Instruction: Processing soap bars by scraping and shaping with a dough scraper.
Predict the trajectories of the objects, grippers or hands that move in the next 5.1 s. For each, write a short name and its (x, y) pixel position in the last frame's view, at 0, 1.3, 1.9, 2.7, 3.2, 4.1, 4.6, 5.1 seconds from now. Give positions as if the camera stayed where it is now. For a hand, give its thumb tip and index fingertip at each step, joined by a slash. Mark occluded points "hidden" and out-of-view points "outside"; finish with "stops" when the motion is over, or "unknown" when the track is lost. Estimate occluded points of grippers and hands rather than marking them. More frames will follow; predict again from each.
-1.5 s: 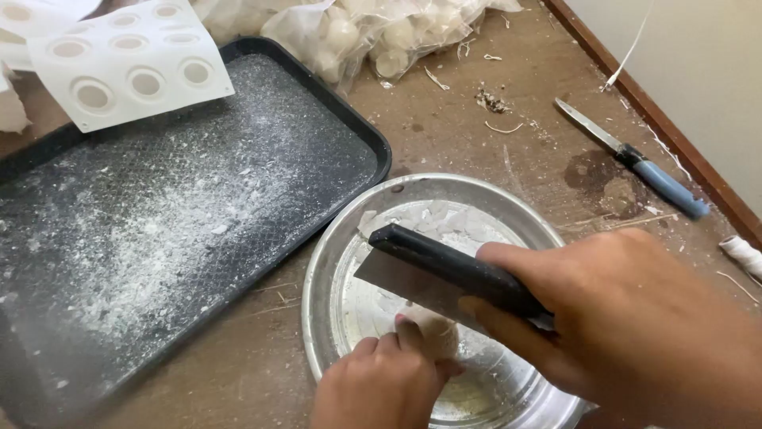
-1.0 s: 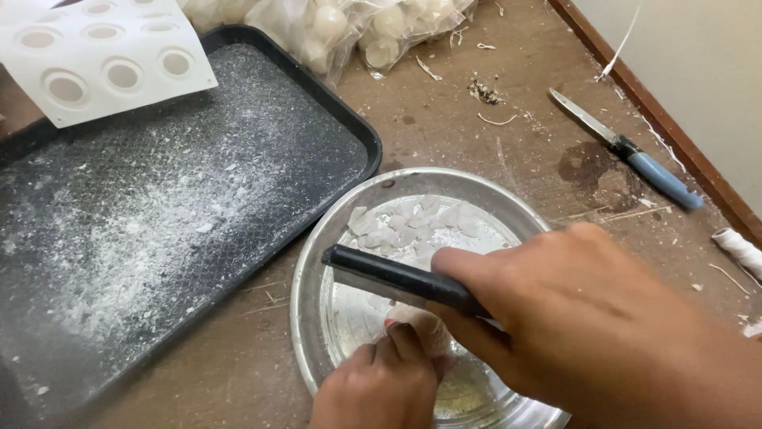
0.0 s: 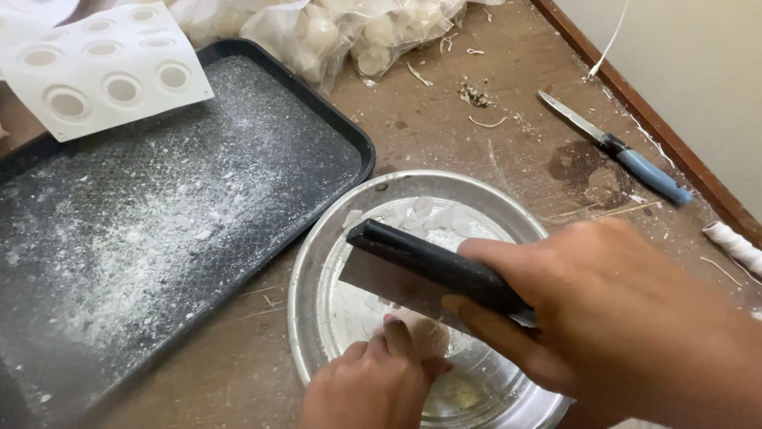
steel dough scraper with black handle: (431, 280) (438, 278) (389, 290) (418, 280) (423, 263) (410, 254) (406, 261) (387, 271)
left hand: (445, 374)/(381, 324) (442, 353)/(382, 341) (441, 338)/(388, 318) (428, 353)/(385, 310) (435, 344)/(390, 344) (451, 376)/(383, 330) (438, 352)/(397, 315) (441, 368)/(395, 353)
right hand: (457, 322)/(478, 304) (460, 316)/(470, 292) (417, 304)/(419, 288) (427, 314)/(443, 289) (450, 297)/(471, 288) (425, 281)/(449, 271) (421, 300)/(451, 288) (407, 287)/(418, 276)

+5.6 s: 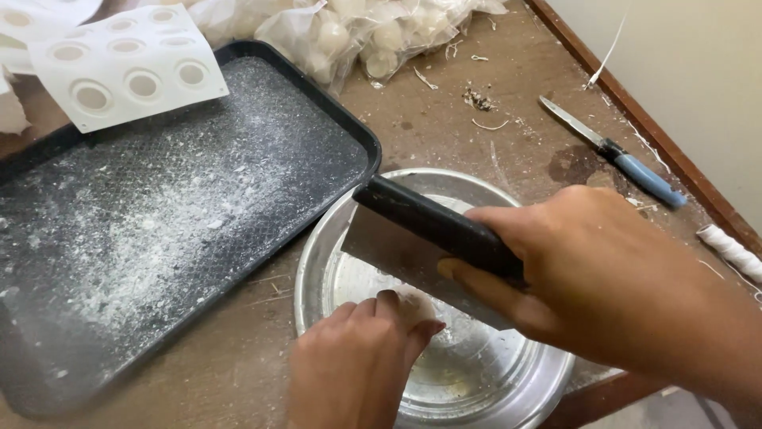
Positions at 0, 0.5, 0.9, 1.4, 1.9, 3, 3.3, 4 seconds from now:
steel dough scraper with black handle: (435, 250) (391, 260) (386, 267) (439, 256) (383, 273) (399, 253) (406, 253) (389, 272)
translucent off-white soap piece: (414, 311) (414, 316) (424, 327) (424, 322) (421, 333) (434, 320) (431, 325) (434, 330)
left hand: (438, 332)/(389, 325) (434, 332)/(385, 307) (439, 346)/(396, 339) (435, 342)/(393, 321) (432, 340)/(396, 344) (449, 346)/(404, 325) (446, 348)/(401, 330) (455, 351)/(403, 339)
right hand: (450, 278)/(455, 250) (410, 285)/(444, 286) (403, 278)/(419, 271) (455, 284)/(461, 263) (407, 286)/(432, 292) (420, 284)/(442, 278) (420, 278)/(444, 269) (414, 289)/(432, 278)

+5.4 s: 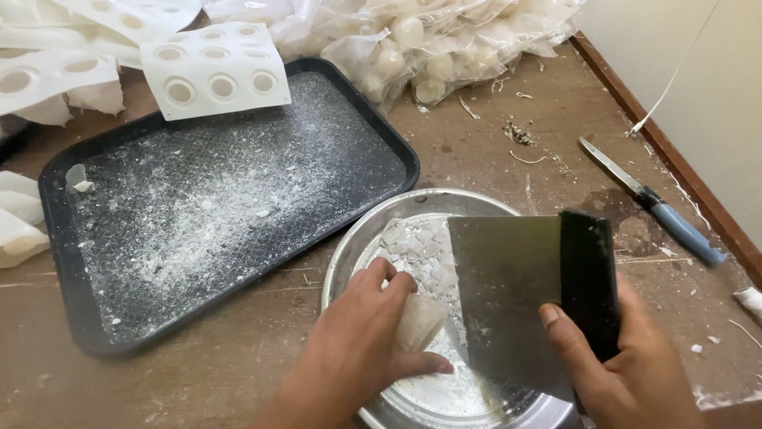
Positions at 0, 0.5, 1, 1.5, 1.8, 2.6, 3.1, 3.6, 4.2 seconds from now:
steel dough scraper with black handle: (530, 300) (508, 290) (484, 281) (462, 259) (468, 250) (521, 288) (483, 289) (443, 259) (395, 258)
translucent off-white soap piece: (418, 324) (424, 325) (428, 319) (426, 306) (429, 308) (423, 321) (421, 310) (427, 307) (421, 316)
left hand: (450, 380)/(401, 298) (448, 378)/(398, 298) (463, 359)/(397, 303) (452, 334)/(388, 286) (453, 326)/(392, 301) (446, 375)/(389, 301) (450, 348)/(391, 301) (441, 337)/(394, 289) (422, 345)/(388, 309)
right hand: (551, 317)/(573, 271) (534, 330)/(545, 292) (511, 324)/(528, 291) (490, 290)/(507, 264) (487, 282)/(516, 256) (530, 305)/(555, 279) (519, 328)/(523, 286) (458, 291)/(469, 261) (420, 282)/(423, 259)

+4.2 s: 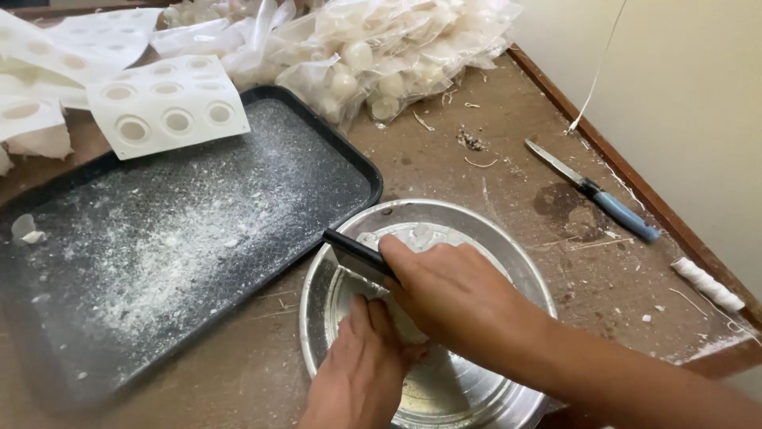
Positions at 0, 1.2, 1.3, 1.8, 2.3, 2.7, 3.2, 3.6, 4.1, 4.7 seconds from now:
steel dough scraper with black handle: (375, 269) (417, 258) (425, 262) (428, 260) (382, 240) (376, 237) (391, 245) (458, 245) (474, 277) (484, 247)
translucent off-white soap piece: (405, 324) (411, 319) (413, 318) (420, 317) (410, 311) (410, 312) (417, 314) (416, 326) (407, 324) (408, 322)
left hand: (409, 353)/(372, 320) (425, 351)/(376, 303) (424, 349)/(384, 294) (390, 331)/(389, 283) (402, 332)/(386, 304) (405, 334)/(387, 311) (415, 345)/(388, 298) (436, 388)/(378, 319) (432, 356)/(388, 301) (432, 364)/(385, 317)
right hand: (402, 291)/(403, 268) (428, 269)/(437, 239) (433, 270)/(442, 244) (469, 291)/(469, 260) (411, 219)/(447, 287) (391, 225)/(423, 267) (393, 250)/(405, 232) (473, 263)/(477, 239) (500, 308)/(510, 270) (491, 267)/(507, 255)

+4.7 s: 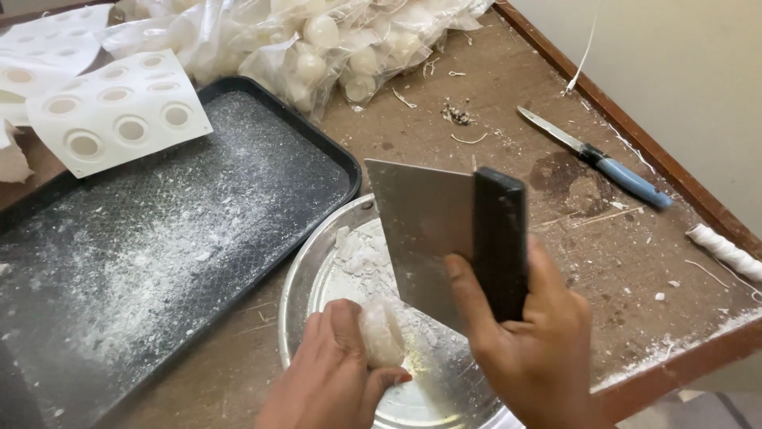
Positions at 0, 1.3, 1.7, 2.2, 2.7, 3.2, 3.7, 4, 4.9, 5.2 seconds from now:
steel dough scraper with black handle: (449, 248) (369, 267) (362, 263) (348, 272) (404, 262) (363, 277) (338, 269) (318, 263) (408, 261) (378, 277)
translucent off-white soap piece: (381, 332) (392, 333) (391, 333) (404, 347) (378, 329) (386, 339) (388, 337) (389, 346) (384, 321) (387, 330)
left hand: (409, 377)/(356, 328) (422, 358)/(365, 315) (424, 363)/(366, 316) (427, 376)/(376, 310) (410, 363)/(356, 317) (418, 370)/(354, 318) (415, 362)/(361, 320) (418, 364)/(357, 314) (406, 354)/(358, 296) (419, 359)/(364, 297)
right hand: (457, 271)/(476, 254) (380, 293)/(408, 265) (364, 278)/(388, 256) (370, 283)/(372, 263) (422, 290)/(438, 259) (385, 311)/(400, 275) (349, 288)/(371, 268) (355, 292)/(355, 262) (421, 291)/(434, 259) (396, 311)/(413, 275)

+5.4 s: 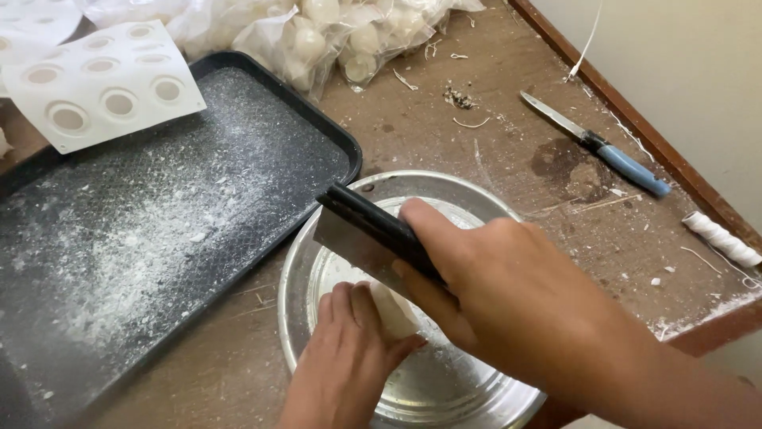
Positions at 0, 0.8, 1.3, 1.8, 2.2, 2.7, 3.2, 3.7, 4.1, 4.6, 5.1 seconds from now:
steel dough scraper with black handle: (379, 242) (330, 237) (325, 231) (350, 240) (452, 242) (446, 276) (414, 274) (371, 248) (375, 246) (375, 244) (354, 246)
translucent off-white soap piece: (392, 312) (390, 314) (390, 312) (399, 324) (401, 323) (396, 322) (397, 319) (397, 315) (396, 315) (398, 316) (410, 329)
left hand: (421, 340)/(368, 293) (418, 338)/(369, 299) (412, 334)/(368, 298) (419, 361)/(373, 290) (431, 364)/(379, 288) (437, 376)/(368, 291) (430, 345)/(369, 300) (428, 341)/(368, 300) (429, 342)/(368, 301) (434, 342)/(369, 301) (437, 360)/(379, 301)
right hand: (397, 273)/(424, 245) (358, 246)/(364, 231) (350, 242)/(354, 224) (356, 258)/(358, 222) (473, 265)/(474, 227) (474, 311)/(478, 273) (445, 310)/(458, 275) (356, 267)/(376, 247) (387, 251)/(388, 244) (371, 244)/(360, 212) (348, 254)/(356, 228)

